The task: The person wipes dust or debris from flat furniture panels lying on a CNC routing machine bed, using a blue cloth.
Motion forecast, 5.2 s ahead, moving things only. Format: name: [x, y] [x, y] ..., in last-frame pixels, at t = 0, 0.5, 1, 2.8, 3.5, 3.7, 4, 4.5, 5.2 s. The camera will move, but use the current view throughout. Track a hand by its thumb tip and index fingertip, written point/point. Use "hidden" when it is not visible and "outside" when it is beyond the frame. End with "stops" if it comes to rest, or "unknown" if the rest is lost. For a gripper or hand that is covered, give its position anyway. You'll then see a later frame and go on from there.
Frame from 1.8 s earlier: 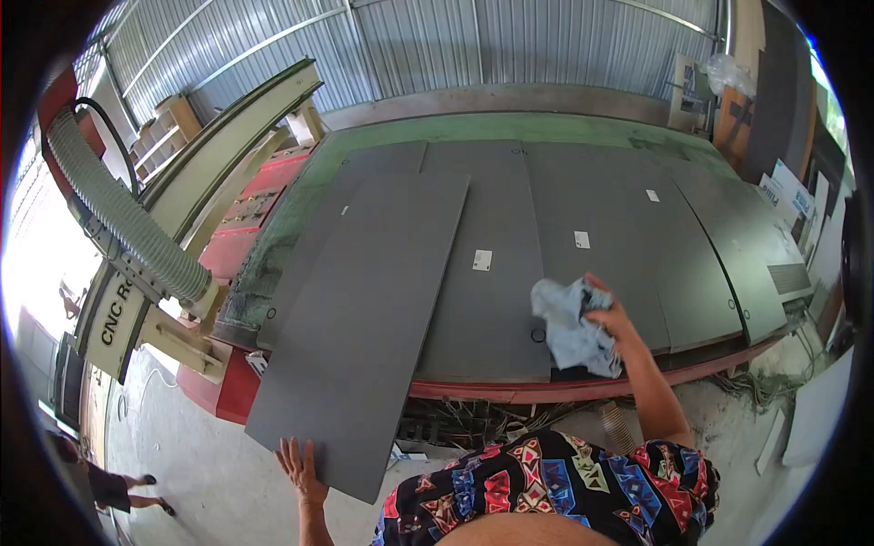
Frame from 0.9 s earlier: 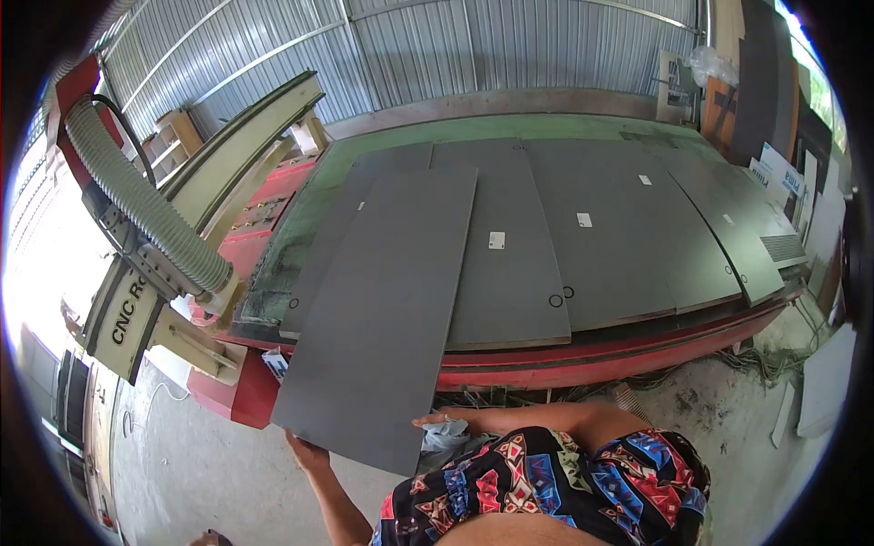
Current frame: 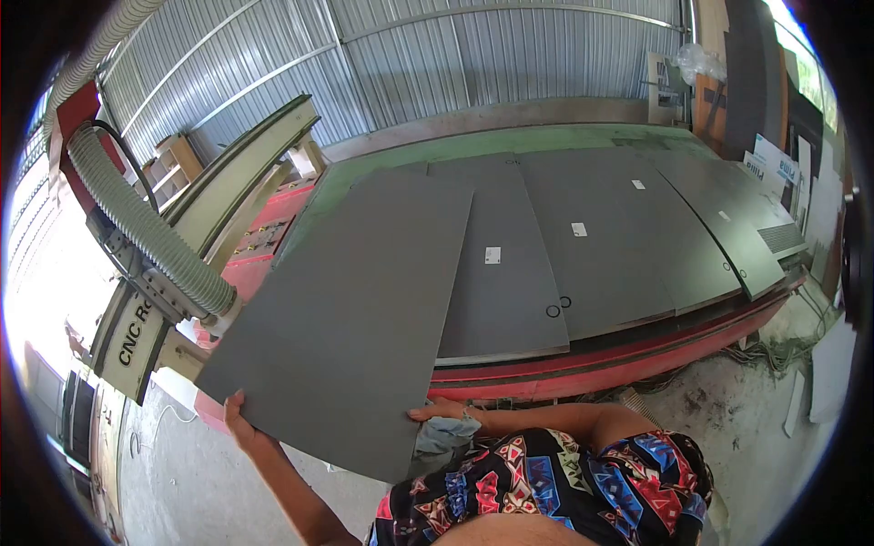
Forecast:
light blue cloth: [444, 437] [458, 416] [467, 416] [333, 329] [356, 211] [440, 194] [474, 263] [498, 288] [473, 326]
dark grey furniture panel: [362, 303] [352, 293] [369, 319] [356, 254] stops
left hand: [239, 396]/[239, 382] [233, 389]/[229, 374] [264, 432]/[265, 419] [329, 365]/[317, 354] [445, 358]/[455, 363] [469, 348]/[483, 355] [445, 298]/[476, 287] [480, 305]/[471, 304] [422, 344]/[417, 347]
right hand: [410, 409]/[398, 421] [425, 390]/[408, 386] [429, 400]/[421, 386] [310, 318]/[304, 313] [345, 164]/[330, 153] [432, 146]/[430, 146] [478, 238]/[470, 239] [507, 287]/[495, 274] [499, 346]/[473, 335]

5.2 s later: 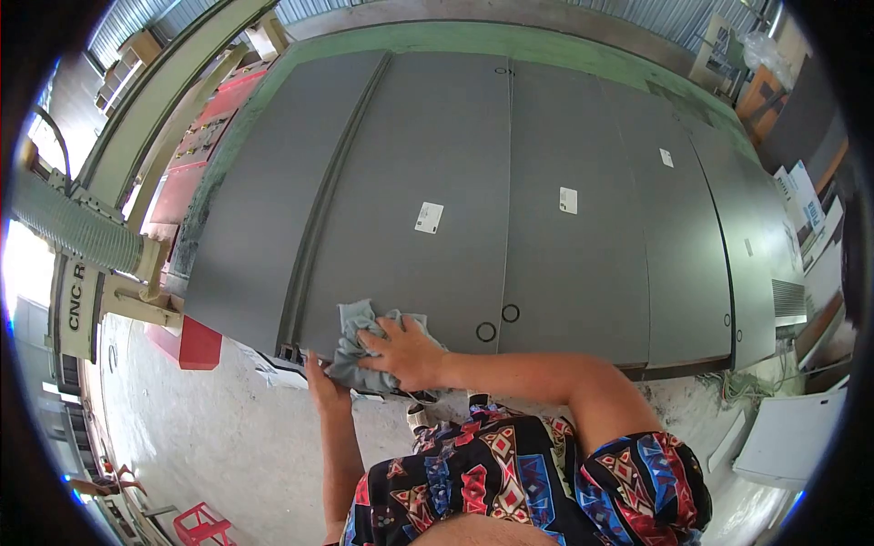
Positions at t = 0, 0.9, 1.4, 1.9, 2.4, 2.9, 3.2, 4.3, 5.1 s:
light blue cloth: [369, 348] [421, 134] [334, 313] [429, 184] [458, 283] [486, 346] [447, 416] [482, 146] [409, 110]
dark grey furniture panel with white label: [421, 198] [393, 205] [414, 198] [408, 208] [407, 203] [409, 255] [386, 309] [409, 269] [405, 259]
left hand: [311, 351]/[315, 340] [345, 343]/[303, 354] [344, 376]/[322, 360] [390, 368]/[396, 360] [395, 354]/[401, 348] [411, 420]/[416, 409] [379, 464]/[388, 455] [365, 481]/[366, 478] [365, 485]/[369, 479]
right hand: [398, 379]/[365, 362] [409, 149]/[415, 122] [359, 341]/[335, 315] [423, 201]/[421, 175] [468, 307]/[457, 276] [498, 369]/[489, 340] [466, 434]/[448, 418] [483, 157]/[478, 130] [395, 127]/[398, 103]

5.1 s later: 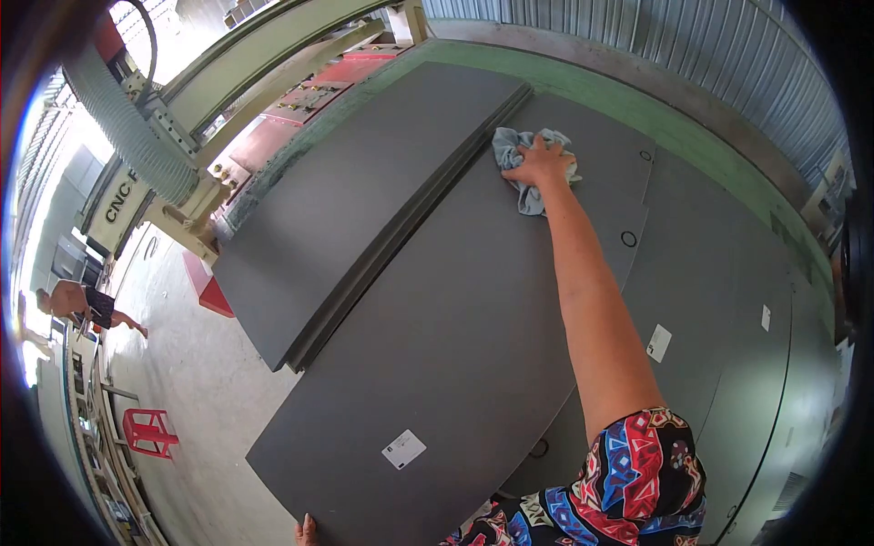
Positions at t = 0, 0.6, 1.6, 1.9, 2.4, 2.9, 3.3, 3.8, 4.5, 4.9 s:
light blue cloth: [530, 164] [358, 338] [573, 239] [477, 291] [321, 531] [549, 405] [556, 523] [511, 525] [513, 522] [515, 510]
dark grey furniture panel with white label: [457, 334] [463, 351] [444, 374] [429, 382] [424, 387] [461, 365] [457, 356] [462, 318] [463, 349] [463, 349]
left hand: [307, 516]/[315, 510] [289, 518]/[308, 505] [303, 519]/[309, 512] [302, 519]/[309, 510] [270, 523]/[305, 513] [296, 515]/[309, 502] [284, 499]/[296, 489] [257, 442]/[261, 434] [421, 516]/[435, 511] [425, 523]/[438, 518]
right hand: [507, 178]/[520, 149] [359, 381]/[346, 349] [552, 248]/[561, 210] [454, 309]/[463, 271] outside/[321, 538] [555, 436]/[550, 413] [563, 517]/[545, 498] [516, 513]/[487, 511] [525, 507]/[493, 506] [524, 495]/[495, 488]

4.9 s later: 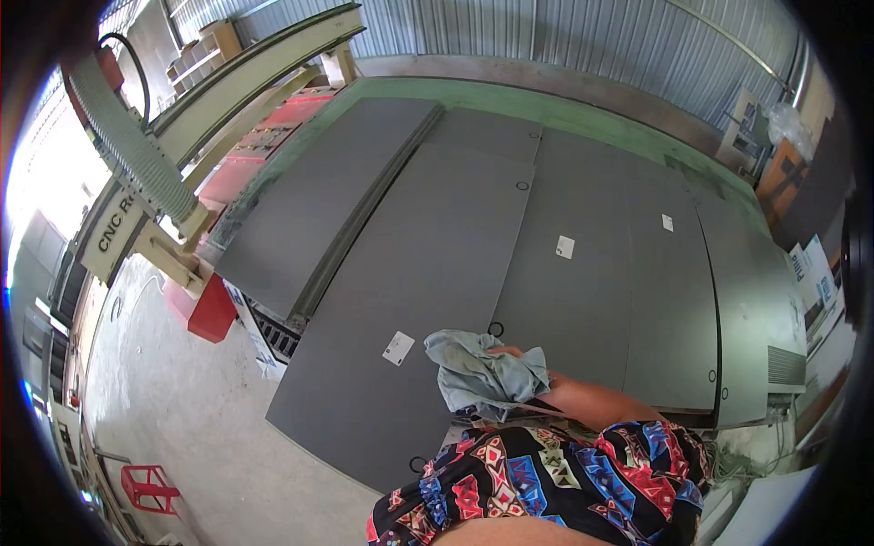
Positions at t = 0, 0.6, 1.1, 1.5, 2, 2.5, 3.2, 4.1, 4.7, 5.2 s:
light blue cloth: [485, 373] [483, 373] [483, 371] [483, 371] [486, 369] [486, 371] [486, 373] [486, 369] [492, 368] [507, 353]
dark grey furniture panel with white label: [421, 280] [421, 280] [421, 280] [421, 280] [421, 280] [421, 280] [421, 280] [416, 278] [403, 282] [394, 253]
left hand: [427, 466]/[438, 463] [427, 500]/[437, 496] [438, 508]/[447, 504] [450, 512]/[458, 508] [454, 515]/[461, 511] [450, 515]/[456, 511] [444, 510]/[449, 507] [348, 461]/[332, 439] [338, 464]/[327, 446] [287, 436]/[271, 433]
right hand: [485, 352]/[463, 357] [484, 354]/[459, 359] [486, 355]/[464, 360] [486, 351]/[466, 360] [488, 353]/[468, 361] [487, 354]/[466, 362] [488, 354]/[465, 361] [484, 357]/[470, 362] [487, 354]/[463, 351] [508, 341]/[481, 332]

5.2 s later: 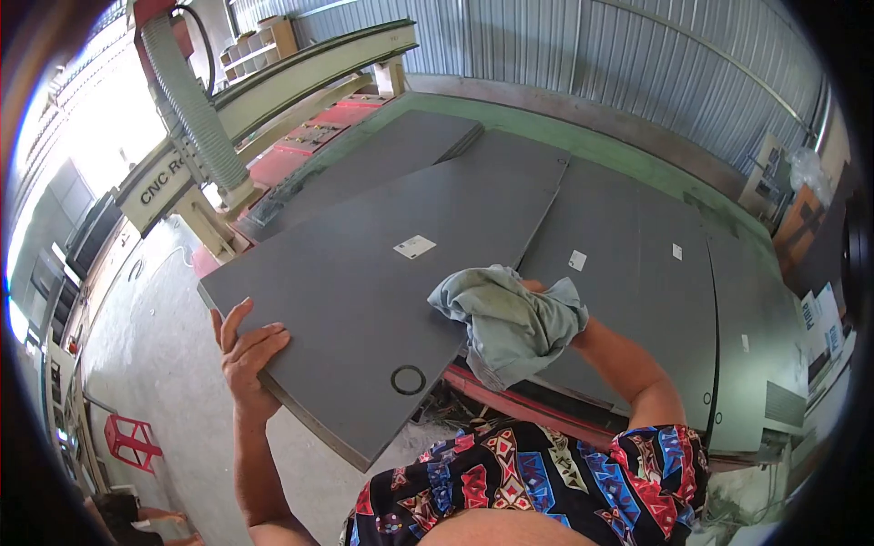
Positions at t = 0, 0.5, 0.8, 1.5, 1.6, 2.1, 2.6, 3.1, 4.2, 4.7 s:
light blue cloth: [509, 321] [459, 254] [416, 277] [520, 183] [531, 185] [533, 208] [527, 216] [521, 258] [481, 193] [405, 221]
dark grey furniture panel with white label: [423, 239] [449, 232] [475, 199] [488, 154] [489, 155] [480, 172] [437, 213] [416, 251] [422, 176] [329, 297]
left hand: [300, 355]/[289, 342] [283, 349]/[278, 340] [279, 345]/[268, 338] [272, 335]/[252, 315] [271, 334]/[251, 313] [272, 339]/[246, 316] [238, 378]/[234, 365] [204, 408]/[219, 387] [193, 395]/[197, 380] [160, 422]/[181, 409]
right hand: [511, 308]/[489, 300] [453, 253]/[440, 212] [415, 301]/[379, 275] [510, 174]/[515, 171] [524, 176]/[528, 173] [517, 207]/[522, 193] [518, 248]/[513, 216] [510, 290]/[507, 263] [452, 184]/[462, 181] [361, 225]/[376, 214]

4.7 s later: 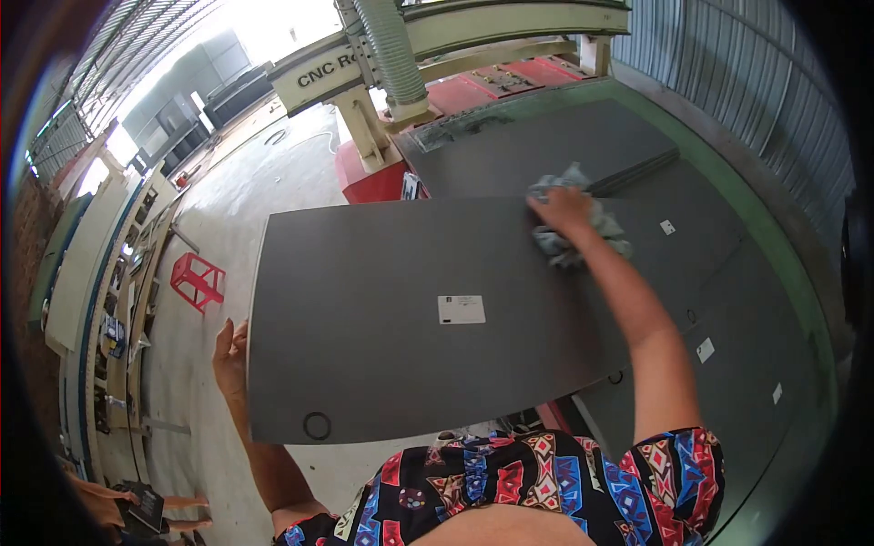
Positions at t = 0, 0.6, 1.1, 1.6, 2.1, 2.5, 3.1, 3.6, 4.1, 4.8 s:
light blue cloth: [574, 221] [323, 335] [650, 301] [609, 415] [525, 466] [584, 470] [625, 459] [519, 344] [445, 298] [430, 295]
dark grey furniture panel with white label: [471, 300] [499, 297] [506, 301] [521, 286] [590, 373] [607, 346] [518, 332] [527, 277] [510, 269] [474, 320]
left hand: [222, 320]/[252, 317] [243, 326]/[258, 313] [248, 331]/[260, 297] [142, 310]/[172, 256] [109, 398]/[59, 273] [207, 292]/[187, 234] [207, 380]/[219, 349] [240, 381]/[261, 367] [287, 385]/[310, 371] [307, 377]/[328, 369]
right hand: [529, 203]/[547, 198] [279, 392]/[268, 350] [613, 275]/[629, 268] [636, 381]/[680, 341] [556, 410]/[623, 371] [615, 401]/[679, 366] [601, 390]/[662, 262] [426, 262]/[471, 178] [381, 248]/[408, 220] [410, 240]/[434, 214]

